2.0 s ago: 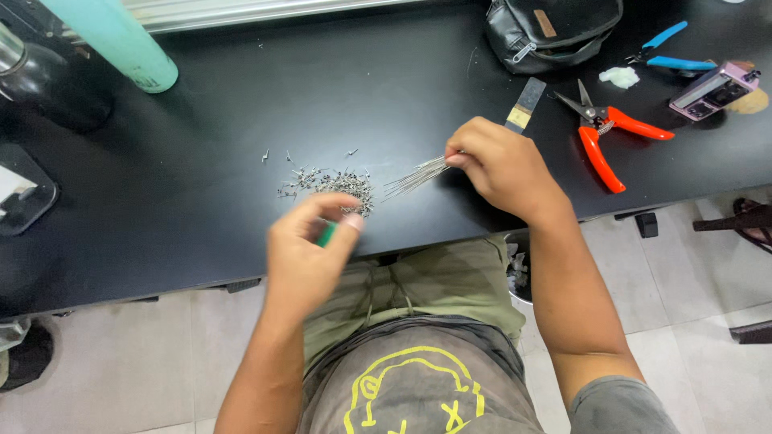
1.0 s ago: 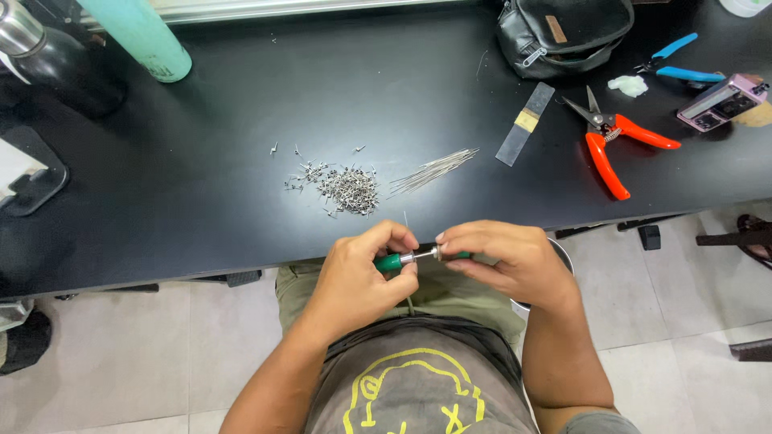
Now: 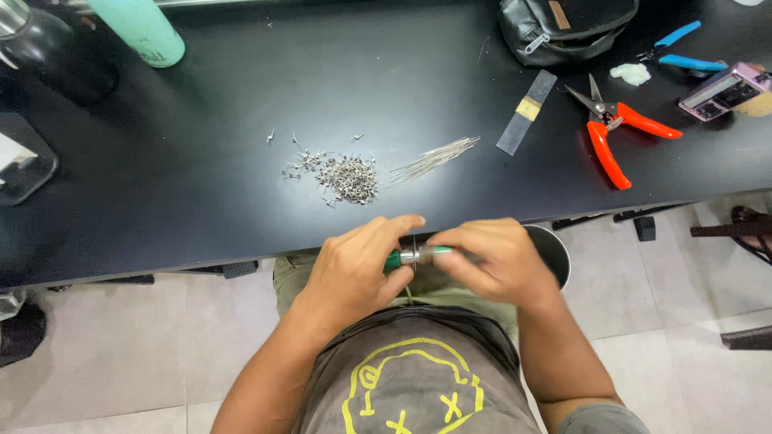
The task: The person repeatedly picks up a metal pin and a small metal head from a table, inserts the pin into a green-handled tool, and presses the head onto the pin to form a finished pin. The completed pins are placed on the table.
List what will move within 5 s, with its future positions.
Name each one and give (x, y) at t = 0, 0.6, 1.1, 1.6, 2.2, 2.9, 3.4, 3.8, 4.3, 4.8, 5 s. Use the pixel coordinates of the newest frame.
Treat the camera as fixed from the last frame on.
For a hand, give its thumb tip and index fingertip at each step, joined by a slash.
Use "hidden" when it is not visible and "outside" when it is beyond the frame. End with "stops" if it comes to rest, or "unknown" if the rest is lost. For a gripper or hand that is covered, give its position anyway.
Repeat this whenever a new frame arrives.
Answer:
green-handled tool with thin metal rod: (399, 258) (407, 257) (394, 246) (306, 184) (380, 241) (398, 260) (395, 255) (406, 258) stops
green-handled tool with wide metal socket: (437, 253) (436, 250) (442, 238) hidden hidden (462, 219) (440, 244) (439, 252) (437, 253) stops
thin metal pin: hidden hidden hidden hidden hidden (429, 224) (412, 225) (420, 237) (422, 254) (417, 260) (425, 257)
left hand: (402, 255)/(421, 230) (399, 250)/(411, 251) (403, 256)/(411, 196) (327, 188)/(313, 151) (406, 241)/(410, 224) (418, 267)/(429, 246) (414, 260)/(415, 235) (422, 272)/(412, 238) (406, 259)/(422, 244) (405, 259)/(414, 254) (408, 261)/(429, 223)
right hand: (438, 253)/(431, 249) (437, 250)/(427, 243) (447, 244)/(435, 229) (449, 159)/(453, 158) (455, 144)/(461, 149) (453, 229)/(432, 203) (456, 246)/(449, 251) (447, 230)/(457, 265) (445, 232)/(448, 263) (434, 262)/(428, 248) (435, 237)/(443, 264)

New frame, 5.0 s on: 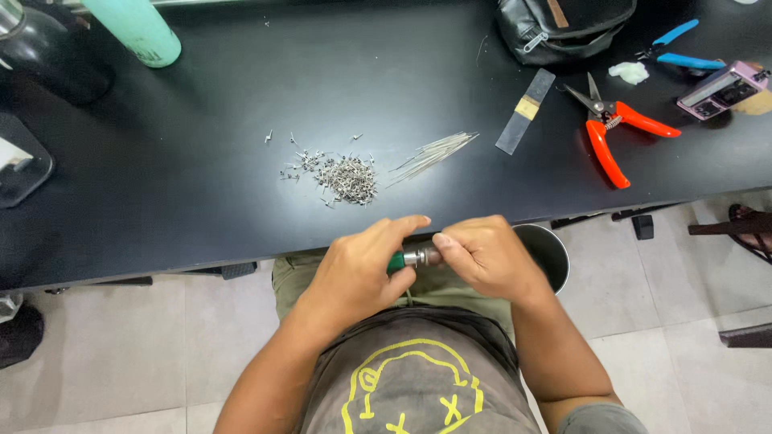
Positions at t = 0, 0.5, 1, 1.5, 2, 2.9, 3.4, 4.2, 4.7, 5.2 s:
green-handled tool with thin metal rod: (402, 259) (359, 218) (343, 239) (400, 250) (405, 261) (393, 255) (404, 257) (399, 258) (398, 251) (310, 202)
green-handled tool with wide metal socket: (432, 256) (488, 156) hidden hidden hidden (442, 243) (439, 252) (433, 250) (434, 244) hidden
thin metal pin: hidden hidden hidden hidden (429, 253) (410, 238) (419, 245) (418, 253) (417, 247) hidden
left hand: (406, 261)/(428, 223) (380, 223)/(372, 171) (373, 235)/(374, 210) (405, 253)/(418, 234) (416, 265)/(430, 247) (412, 261)/(411, 233) (415, 270)/(424, 231) (406, 260)/(424, 240) (400, 254)/(418, 209) (341, 189)/(317, 166)
right hand: (434, 237)/(441, 264) (471, 165)/(460, 143) (445, 142)/(450, 148) (441, 164)/(441, 167) (426, 248)/(434, 254) (447, 252)/(446, 248) (446, 224)/(463, 267) (438, 230)/(441, 259) (435, 244)/(427, 245) (446, 165)/(446, 152)

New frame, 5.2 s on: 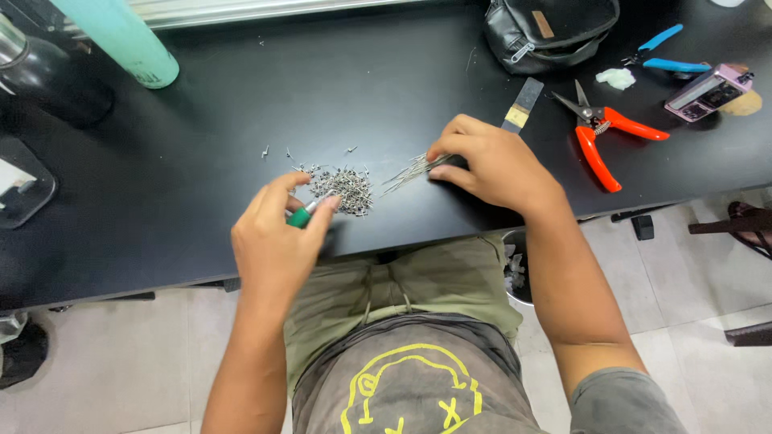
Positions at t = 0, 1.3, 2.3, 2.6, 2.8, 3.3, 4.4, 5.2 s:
green-handled tool with thin metal rod: (303, 215) (387, 259) (391, 266) (388, 270) (392, 271) (385, 261) (397, 261) (386, 262)
green-handled tool with wide metal socket: hidden (446, 245) (423, 260) (424, 261) (419, 263) (430, 250) hidden (454, 227)
thin metal pin: hidden (401, 241) (408, 254) (406, 274) (406, 268) (402, 257) hidden hidden
left hand: (334, 200)/(309, 179) (406, 264)/(403, 241) (397, 265)/(409, 227) (396, 273)/(415, 251) (392, 270)/(409, 262) (396, 276)/(401, 212) (399, 262)/(416, 243) (404, 266)/(408, 245)
right hand: (435, 174)/(435, 162) (446, 252)/(438, 236) (426, 245)/(439, 270) (425, 268)/(419, 258) (428, 242)/(444, 270) (431, 257)/(421, 245) (440, 193)/(445, 204) (450, 234)/(435, 211)

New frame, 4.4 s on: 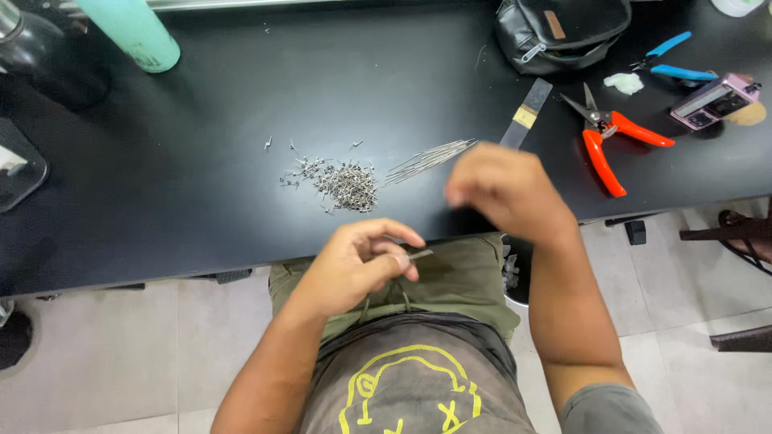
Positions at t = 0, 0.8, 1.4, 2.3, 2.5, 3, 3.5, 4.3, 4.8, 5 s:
green-handled tool with thin metal rod: (402, 259) (390, 260) (393, 266) (393, 269) (396, 268) (395, 267) (318, 215) (404, 271) (392, 267) (390, 259)
green-handled tool with wide metal socket: hidden (462, 227) (428, 261) (431, 262) (425, 261) (431, 260) hidden hidden (461, 220) (452, 246)
thin metal pin: hidden (410, 242) (417, 260) (411, 275) (413, 263) (414, 262) hidden hidden hidden hidden
thin metal pin: hidden hidden hidden hidden hidden hidden hidden (426, 259) (417, 253) (408, 242)
left hand: (404, 261)/(422, 242) (408, 264)/(413, 243) (412, 273)/(415, 253) (399, 267)/(410, 263) (399, 264)/(416, 253) (397, 269)/(410, 223) (355, 207)/(333, 186) (414, 275)/(429, 250) (411, 271)/(422, 246) (410, 265)/(412, 239)
right hand: (447, 192)/(452, 203) (457, 234)/(443, 210) (435, 267)/(427, 269) (426, 271)/(421, 257) (425, 240)/(440, 271) (433, 262)/(424, 260) (454, 161)/(448, 150) (435, 235)/(433, 241) (460, 232)/(441, 211) (451, 253)/(446, 239)

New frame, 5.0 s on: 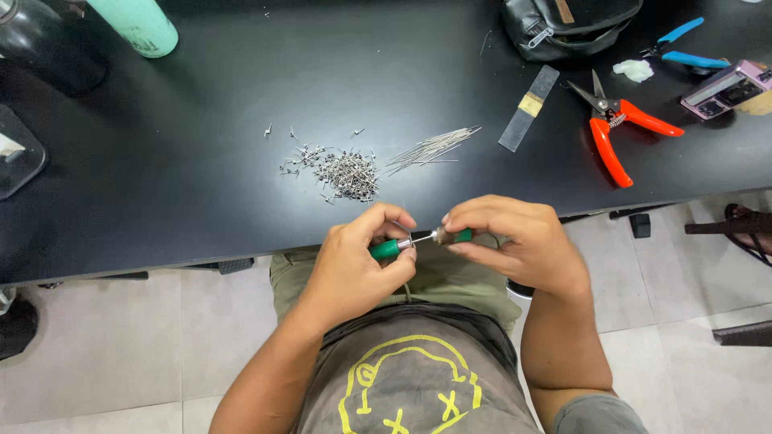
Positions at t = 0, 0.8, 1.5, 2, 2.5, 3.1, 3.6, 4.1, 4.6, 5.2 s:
green-handled tool with thin metal rod: (390, 248) (403, 256) (396, 255) (400, 257) (360, 214) (370, 240) (403, 268) (395, 249) (400, 260) (402, 255)
green-handled tool with wide metal socket: (452, 235) (437, 249) (429, 249) (431, 254) (495, 159) hidden hidden (459, 237) (440, 253) (430, 251)
thin metal pin: (408, 231) (419, 253) (414, 247) (421, 254) hidden hidden hidden hidden hidden hidden
thin metal pin: hidden hidden hidden hidden hidden hidden (435, 260) (408, 215) (424, 272) (415, 254)
left hand: (410, 255)/(412, 228) (407, 260)/(424, 237) (401, 253)/(422, 222) (406, 256)/(424, 218) (377, 217)/(369, 164) (396, 240)/(400, 214) (425, 274)/(440, 255) (414, 257)/(415, 232) (415, 273)/(410, 240) (400, 257)/(419, 239)
right hand: (451, 243)/(447, 228) (439, 226)/(451, 264) (438, 235)/(441, 258) (436, 230)/(451, 269) (479, 173)/(469, 145) (450, 138)/(457, 145) (439, 246)/(442, 251) (455, 245)/(449, 232) (444, 250)/(443, 252) (436, 231)/(438, 263)

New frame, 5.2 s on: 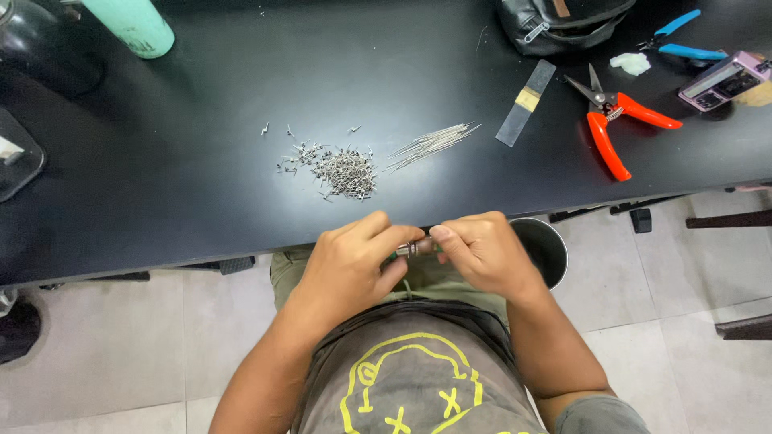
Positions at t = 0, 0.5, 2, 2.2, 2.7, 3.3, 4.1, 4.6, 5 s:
green-handled tool with thin metal rod: (399, 251) (396, 252) (399, 259) (402, 261) (392, 244) (400, 255) (395, 253) (399, 252) (358, 210)
green-handled tool with wide metal socket: (427, 246) (429, 242) hidden hidden (456, 232) (434, 251) (428, 246) (431, 249) (489, 149)
thin metal pin: hidden hidden (433, 235) (429, 254) (409, 227) (418, 232) (412, 239) (420, 250) hidden
left hand: (397, 252)/(416, 234) (397, 252)/(407, 246) (410, 263)/(425, 243) (420, 266)/(437, 245) (407, 252)/(411, 225) (412, 267)/(410, 235) (398, 250)/(420, 215) (401, 258)/(421, 219) (379, 215)/(370, 165)
right hand: (433, 226)/(435, 258) (431, 252)/(423, 231) (435, 227)/(437, 229) (426, 248)/(435, 251) (449, 242)/(448, 227) (444, 240)/(449, 261) (437, 240)/(434, 251) (439, 234)/(438, 263) (476, 161)/(459, 139)

